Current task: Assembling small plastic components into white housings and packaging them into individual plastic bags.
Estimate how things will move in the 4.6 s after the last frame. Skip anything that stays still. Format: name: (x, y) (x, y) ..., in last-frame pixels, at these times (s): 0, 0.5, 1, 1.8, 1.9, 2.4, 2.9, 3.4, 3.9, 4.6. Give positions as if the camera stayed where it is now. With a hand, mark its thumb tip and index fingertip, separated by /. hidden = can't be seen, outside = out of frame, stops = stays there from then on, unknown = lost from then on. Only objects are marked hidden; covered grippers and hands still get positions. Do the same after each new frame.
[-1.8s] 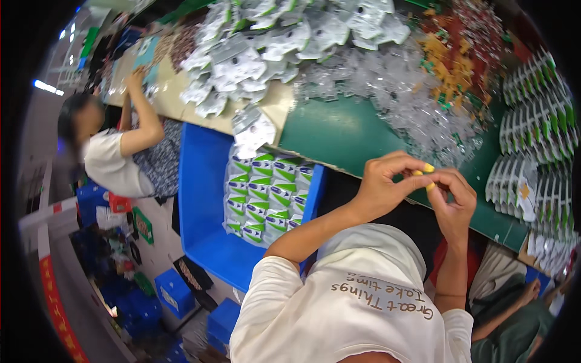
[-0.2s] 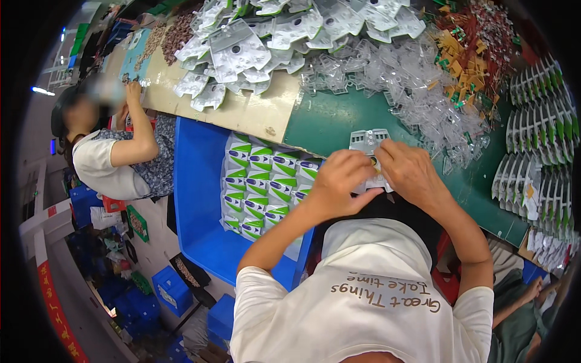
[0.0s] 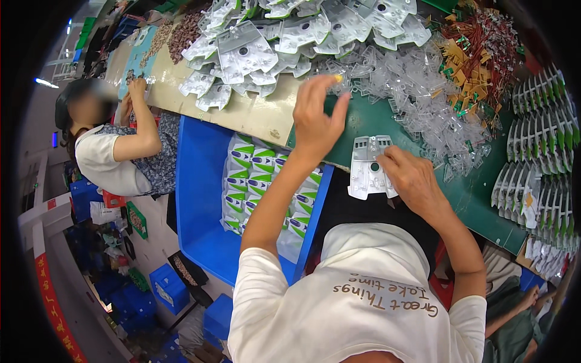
white plastic housing: (372, 167) (378, 174) (380, 176) (382, 177) (382, 177) (384, 177) (385, 178) (388, 178) (508, 204) (539, 198)
red wire with orange circuit board: (391, 201) (395, 205) (393, 204) (394, 202) (395, 202) (397, 200) (380, 191) (387, 200) (494, 228) (536, 204)
clear plastic insert: hidden (336, 133) (344, 143) (379, 158) (379, 159) (383, 157) (382, 156) (386, 157) (506, 180) hidden
left hand: (348, 98)/(335, 83) (330, 112)/(323, 100) (322, 155)/(339, 146) (370, 177)/(376, 166) (371, 177)/(376, 166) (374, 174)/(389, 152) (374, 174)/(390, 148) (373, 167)/(389, 145) (379, 158)/(384, 149) (409, 180)/(416, 173)
right hand: (392, 171)/(385, 161) (396, 177)/(391, 168) (398, 178)/(390, 167) (396, 172)/(397, 166) (396, 173)/(398, 166) (399, 187)/(400, 173) (399, 200)/(394, 190) (417, 192)/(419, 180) (514, 231)/(522, 227) (528, 222)/(536, 222)

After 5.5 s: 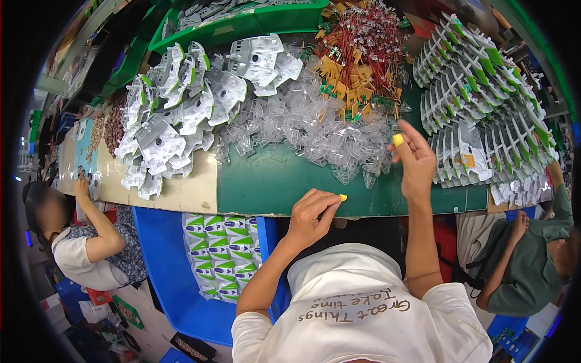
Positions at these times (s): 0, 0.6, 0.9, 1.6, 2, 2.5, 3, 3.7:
white plastic housing: (256, 57) (256, 57) (256, 57) (256, 57) (256, 57) (257, 54) (308, 148) (317, 199)
red wire with orange circuit board: hidden (389, 210) (387, 215) (360, 193) (354, 194) (365, 186) (375, 183) (333, 221)
left hand: (336, 204)/(338, 198) (352, 185)/(360, 172) (357, 195)/(359, 186) (353, 197)/(350, 185) (346, 195)/(353, 184) (275, 67)/(268, 40) (324, 176)/(336, 157) (316, 209)/(311, 195)
right hand: (396, 139)/(396, 125) (408, 222)/(400, 222) (400, 230)/(392, 226) (363, 197)/(362, 192) (357, 199)/(353, 196) (366, 192)/(366, 188) (377, 189)/(375, 186) (336, 201)/(328, 194)

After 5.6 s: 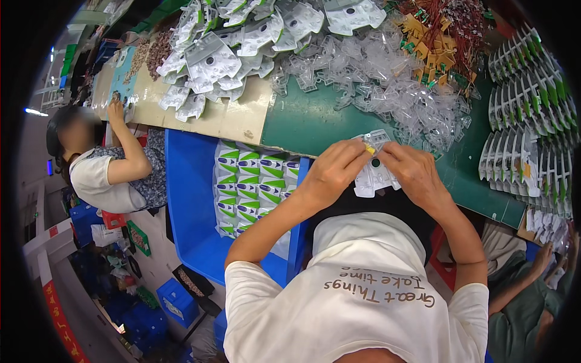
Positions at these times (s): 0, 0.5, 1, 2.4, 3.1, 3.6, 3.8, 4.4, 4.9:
white plastic housing: (375, 163) (377, 164) (377, 165) (534, 170) (539, 166) stops
red wire with orange circuit board: (381, 189) (384, 190) (385, 189) (529, 180) (529, 172) stops
red wire with orange circuit board: hidden hidden hidden hidden hidden (425, 80) (429, 101) (431, 138) (420, 150)
clear plastic insert: (373, 143) (374, 145) (375, 144) (534, 149) hidden hidden hidden hidden hidden
left hand: (357, 163)/(366, 151) (365, 165)/(371, 153) (365, 163)/(384, 136) (386, 158)/(391, 147) (390, 159)/(395, 153) (393, 162)/(397, 158) (393, 162)/(397, 158) (381, 135)/(386, 121) (375, 121)/(385, 120)
right hand: (392, 166)/(383, 153) (392, 166)/(393, 154) (398, 174)/(397, 160) (542, 204)/(548, 199) (457, 135)/(460, 128) (434, 97)/(425, 85) (437, 108)/(437, 101) (455, 164)/(454, 155) (451, 178)/(451, 171)

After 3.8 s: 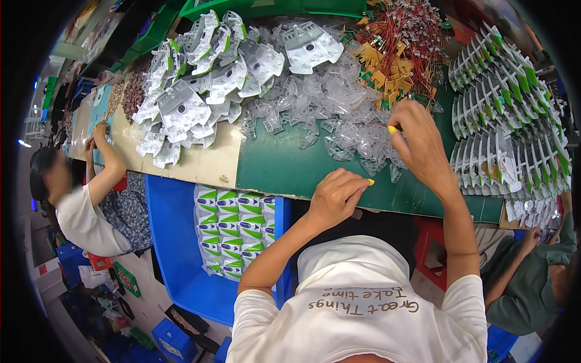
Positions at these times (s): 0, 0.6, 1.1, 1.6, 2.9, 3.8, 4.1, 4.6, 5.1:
white plastic housing: (310, 47) (310, 47) (310, 47) (310, 47) (310, 47) (330, 185) (333, 191) stops
red wire with orange circuit board: (389, 125) (394, 161) (385, 173) (378, 179) (372, 165) (385, 179) (344, 195) (352, 217) (354, 219)
clear plastic insert: hidden hidden hidden hidden hidden (308, 138) (308, 138) (310, 139) (290, 172)
left hand: (362, 188)/(365, 184) (347, 165)/(351, 150) (339, 155)/(349, 151) (351, 169)/(351, 159) (368, 164)/(374, 153) (330, 213)/(337, 197) (333, 215)/(336, 199) (315, 152)/(313, 140) (279, 162)/(286, 155)
right hand: (398, 130)/(396, 125) (421, 180)/(419, 172) (420, 194)/(419, 188) (408, 196)/(400, 181) (374, 175)/(373, 170) (390, 183)/(390, 177) (348, 191)/(347, 186) (350, 195)/(346, 189) (353, 193)/(346, 186)

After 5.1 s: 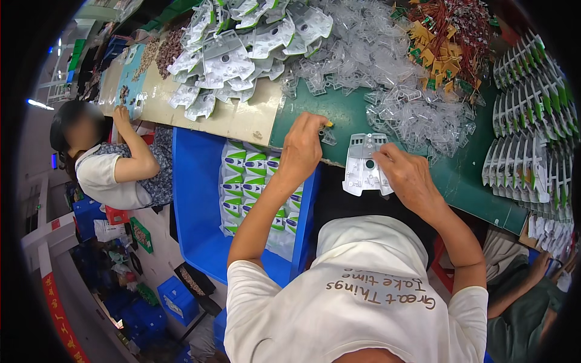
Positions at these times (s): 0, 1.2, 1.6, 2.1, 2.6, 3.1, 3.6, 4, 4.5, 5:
white plastic housing: (368, 164) (372, 166) (373, 165) (373, 165) (372, 165) (377, 165) (384, 173) (446, 168) (539, 163) (548, 169)
red wire with orange circuit board: (386, 195) (381, 191) (382, 193) (377, 192) (367, 180) (374, 185) (380, 193) (440, 192) (529, 173) (545, 171)
clear plastic insert: (328, 136) (369, 147) (371, 145) (371, 144) (369, 144) (372, 146) (378, 154) (444, 144) (544, 147) hidden
left hand: (318, 124)/(326, 118) (361, 163)/(367, 153) (364, 162)/(369, 144) (362, 164)/(382, 135) (363, 163)/(380, 132) (358, 156)/(357, 140) (371, 159)/(384, 163) (361, 163)/(374, 156) (399, 183)/(404, 172) (404, 177)/(407, 165)
right hand: (388, 168)/(383, 160) (386, 160)/(384, 155) (388, 170)/(390, 157) (397, 182)/(390, 171) (392, 189)/(389, 179) (407, 182)/(412, 177) (414, 191)/(421, 177) (467, 197)/(476, 190) (546, 196)/(551, 195) (468, 149)/(471, 143)

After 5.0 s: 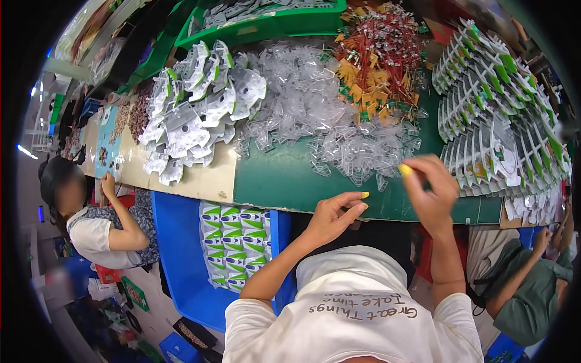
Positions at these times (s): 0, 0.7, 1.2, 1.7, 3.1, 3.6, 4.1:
white plastic housing: (184, 129) (184, 129) (184, 129) (184, 129) (184, 129) (190, 146) (329, 214)
red wire with orange circuit board: hidden (359, 125) (382, 149) (374, 190) (374, 173) (367, 188) (348, 215)
left hand: (360, 207)/(363, 195) (360, 207)/(365, 195) (350, 192)/(355, 177) (346, 184)/(349, 174) (210, 154)/(209, 135) (198, 165)/(197, 158) (327, 236)/(332, 228)
right hand: (413, 166)/(413, 160) (367, 133)/(366, 131) (392, 148)/(387, 146) (394, 201)/(390, 196) (374, 173)/(374, 170) (368, 190)/(368, 188) (354, 211)/(352, 206)

